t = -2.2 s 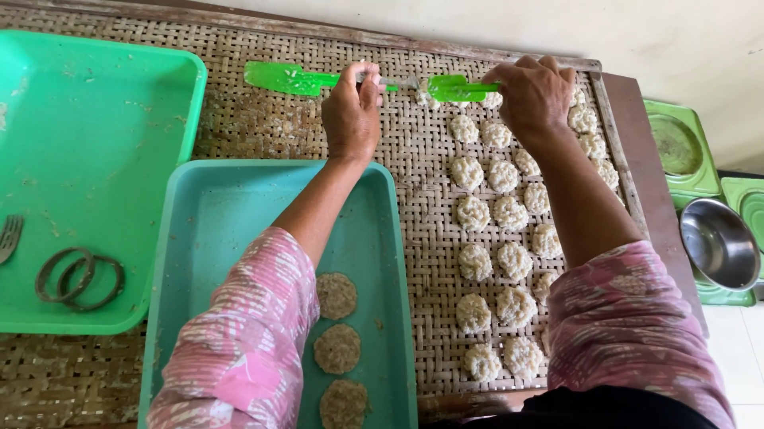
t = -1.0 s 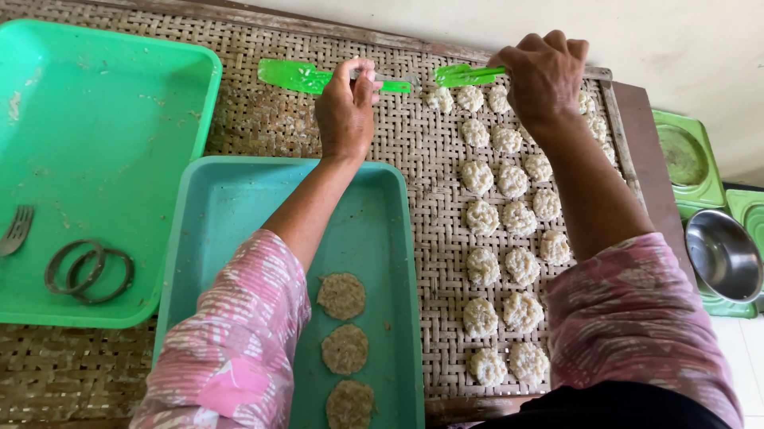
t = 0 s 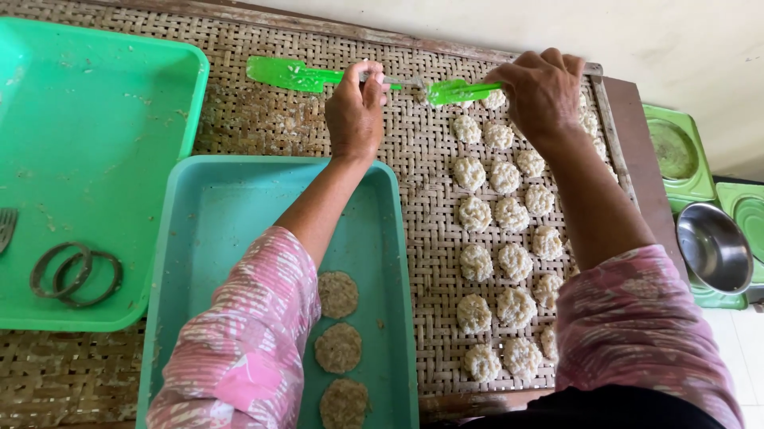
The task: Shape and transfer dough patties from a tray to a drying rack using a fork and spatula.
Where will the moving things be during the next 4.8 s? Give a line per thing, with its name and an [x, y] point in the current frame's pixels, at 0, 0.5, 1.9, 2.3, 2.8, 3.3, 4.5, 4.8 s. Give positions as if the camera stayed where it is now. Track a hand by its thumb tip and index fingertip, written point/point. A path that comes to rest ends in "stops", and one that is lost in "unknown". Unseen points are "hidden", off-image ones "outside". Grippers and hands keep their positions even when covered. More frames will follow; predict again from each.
metal fork with dough residue: [393, 81] [384, 71] [224, 220] [215, 227] [173, 337] [172, 356] stops
short-bladed green spatula: [481, 88] [484, 88] [479, 96] [490, 96] [410, 223] [364, 299] [317, 243] [313, 243]
left hand: [378, 74]/[378, 68] [367, 63]/[366, 57] [178, 241]/[190, 220] [169, 250]/[178, 228] [149, 369]/[148, 343] [157, 383]/[152, 362] [156, 392]/[153, 369] [157, 390]/[157, 369]
right hand: [499, 71]/[492, 77] [510, 74]/[497, 77] [505, 81]/[492, 85] [515, 89]/[501, 86] [434, 227]/[411, 210] [384, 285]/[366, 284] [320, 231]/[323, 226] [316, 238]/[322, 233]

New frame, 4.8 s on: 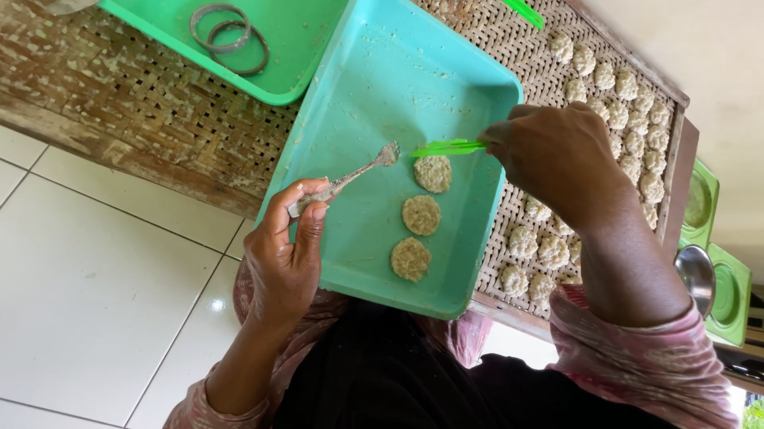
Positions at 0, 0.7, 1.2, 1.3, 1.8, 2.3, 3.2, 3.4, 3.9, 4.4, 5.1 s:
short-bladed green spatula: [477, 145] [480, 153] [515, 168] [505, 164] [517, 155] [489, 147] [520, 169] [522, 162] [511, 158] [513, 170] [495, 169]
right hand: [492, 142]/[488, 140] [499, 152]/[490, 136] [535, 156]/[523, 152] [531, 152]/[513, 146] [538, 149]/[531, 149] [500, 149]/[494, 139] [541, 163]/[529, 163] [546, 155]/[533, 158] [534, 146]/[523, 151] [539, 161]/[533, 165] [521, 167]/[511, 167]

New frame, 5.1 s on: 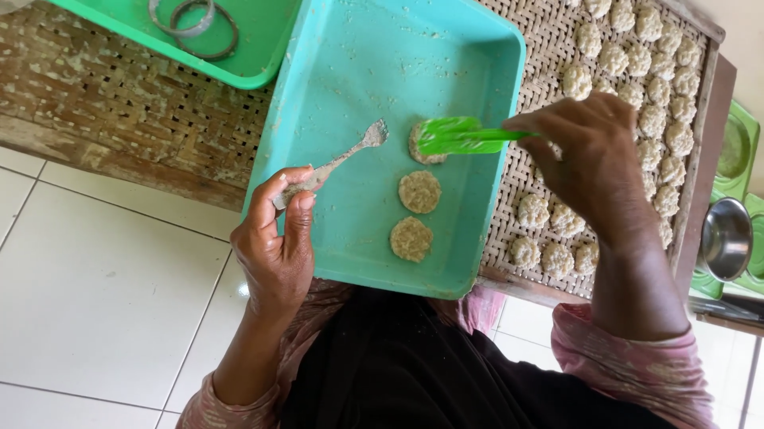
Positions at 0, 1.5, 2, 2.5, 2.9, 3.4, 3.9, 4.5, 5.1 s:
metal fork with dough residue: [333, 164] [296, 161] [274, 145] [267, 147] [266, 152] [265, 156] [258, 155] [249, 153] [240, 150]
short-bladed green spatula: [492, 135] [484, 41] [475, 18] [389, 135] [446, 25] [437, 13] [395, 90] [428, 28] [324, 154]
left hand: [308, 193]/[298, 173] [249, 231]/[245, 211] [229, 218]/[226, 193] [225, 219]/[219, 193] [224, 224]/[220, 199] [220, 232]/[218, 206] [210, 233]/[209, 203] [191, 242]/[196, 208] [191, 242]/[193, 208]
right hand: [521, 131]/[509, 132] [500, 27]/[484, 18] [498, 4]/outside [406, 106]/[379, 113] [462, 23]/outside outside [422, 46]/[381, 80] [442, 25]/[429, 16] [346, 125]/[322, 141]

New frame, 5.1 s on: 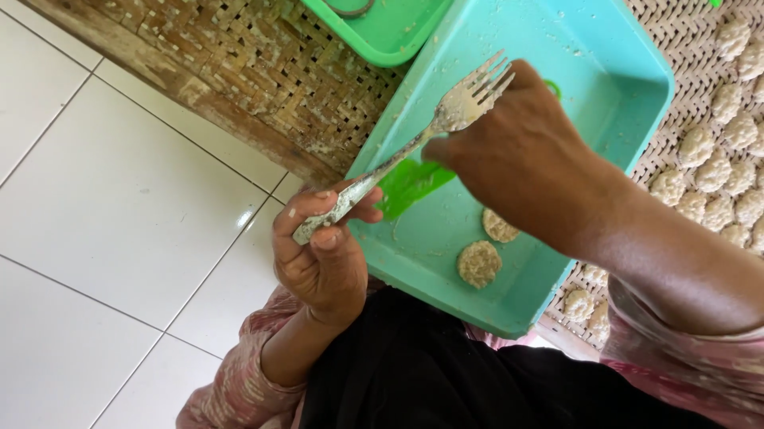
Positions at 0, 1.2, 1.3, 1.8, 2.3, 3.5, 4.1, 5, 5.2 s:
metal fork with dough residue: [398, 156] [394, 157] [394, 157] [399, 153] [511, 199] [524, 201] [520, 205] [508, 202] [506, 205]
short-bladed green spatula: [442, 170] [454, 219] [442, 218] [446, 204] [629, 204] [625, 202] [638, 195] [629, 200] [649, 186]
left hand: [326, 238]/[327, 200] [329, 232]/[327, 200] [329, 232]/[328, 198] [331, 228]/[327, 193] [474, 231]/[466, 198] [491, 224]/[490, 198] [492, 227]/[486, 199] [478, 224]/[475, 200] [476, 227]/[472, 203]
right hand: [475, 149]/[444, 158] [483, 217]/[453, 193] [474, 220]/[445, 192] [460, 208]/[439, 190] [653, 206]/[629, 192] [659, 209]/[640, 190] [665, 198]/[647, 184] [663, 199]/[642, 187] [685, 190]/[661, 172]

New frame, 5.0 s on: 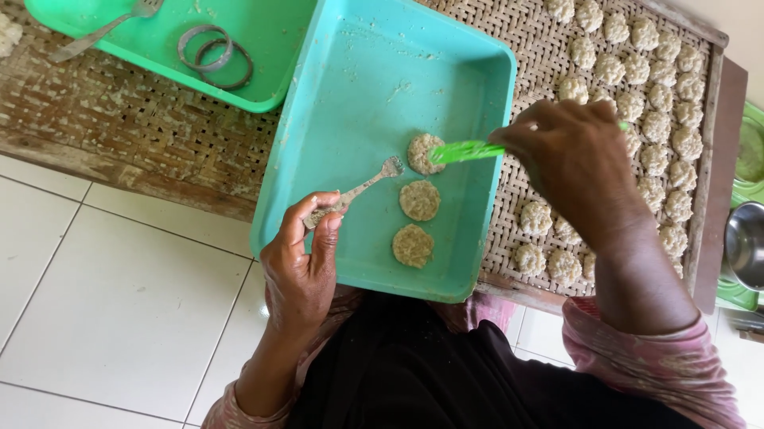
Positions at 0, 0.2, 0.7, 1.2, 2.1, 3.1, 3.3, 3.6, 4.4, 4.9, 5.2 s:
metal fork with dough residue: [357, 191] [359, 193] [359, 197] [359, 194] [369, 194] [368, 175] [369, 172] [369, 172] [362, 142] [565, 37] outside
short-bladed green spatula: [494, 149] [503, 132] [501, 124] [451, 103] [519, 120] [493, 186] [481, 185] [468, 177] [582, 110] [635, 76] [626, 71]
round dough patty: [426, 154] [426, 154] [426, 154] [426, 154] [426, 154] [426, 154] [422, 160] [422, 159] [517, 65] [603, 27] [585, 39]
left hand: [336, 216]/[330, 198] [337, 219]/[331, 201] [342, 219]/[336, 200] [335, 221]/[329, 202] [355, 218]/[349, 199] [364, 200]/[352, 179] [364, 198]/[354, 179] [363, 199]/[352, 178] [332, 179]/[316, 151] [541, 51]/[533, 18] outside
right hand: [518, 138]/[500, 135] [531, 124]/[507, 117] [504, 114]/[505, 116] [505, 91]/[464, 100] [526, 107]/[522, 98] [520, 200]/[491, 181] [512, 200]/[476, 180] [498, 187]/[461, 170] [588, 126]/[581, 108] [631, 84]/[638, 57] [637, 69]/[632, 59]

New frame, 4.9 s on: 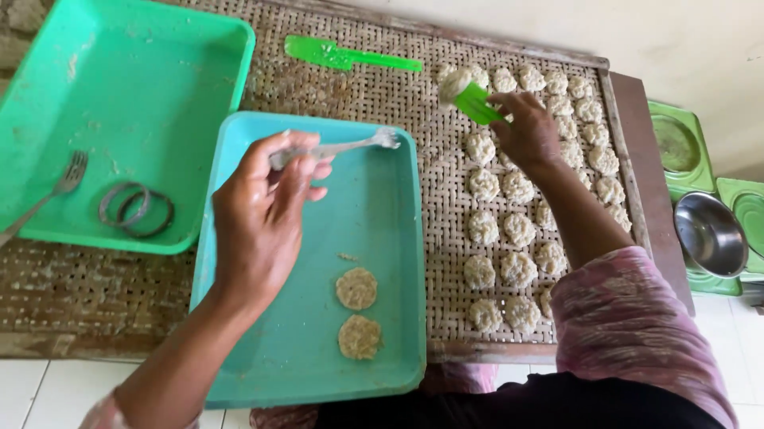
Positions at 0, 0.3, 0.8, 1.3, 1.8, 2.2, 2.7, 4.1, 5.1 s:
metal fork with dough residue: [334, 148] [415, 76] [449, 71] [452, 80] [447, 84] [440, 69] [429, 45] [389, 72] [381, 75]
short-bladed green spatula: [495, 114] [491, 111] [492, 106] [500, 101] [504, 102] [518, 87] [514, 95] [498, 111] [480, 101]
round dough patty: [455, 86] [450, 95] [454, 96] [451, 102] stops
left hand: [312, 166]/[308, 141] [409, 76]/[408, 61] [457, 72]/[453, 60] [453, 87]/[454, 72] [453, 87]/[450, 80] [449, 67]/[445, 58] [422, 37]/[419, 26] [370, 66]/[367, 56] [371, 70]/[368, 60]
right hand: [496, 121]/[490, 101] [498, 108]/[492, 100] [498, 101]/[491, 98] [519, 95]/[503, 90] [525, 98]/[505, 91] [538, 82]/[514, 67] [526, 89]/[509, 85] [517, 98]/[497, 91] [506, 91]/[479, 96]

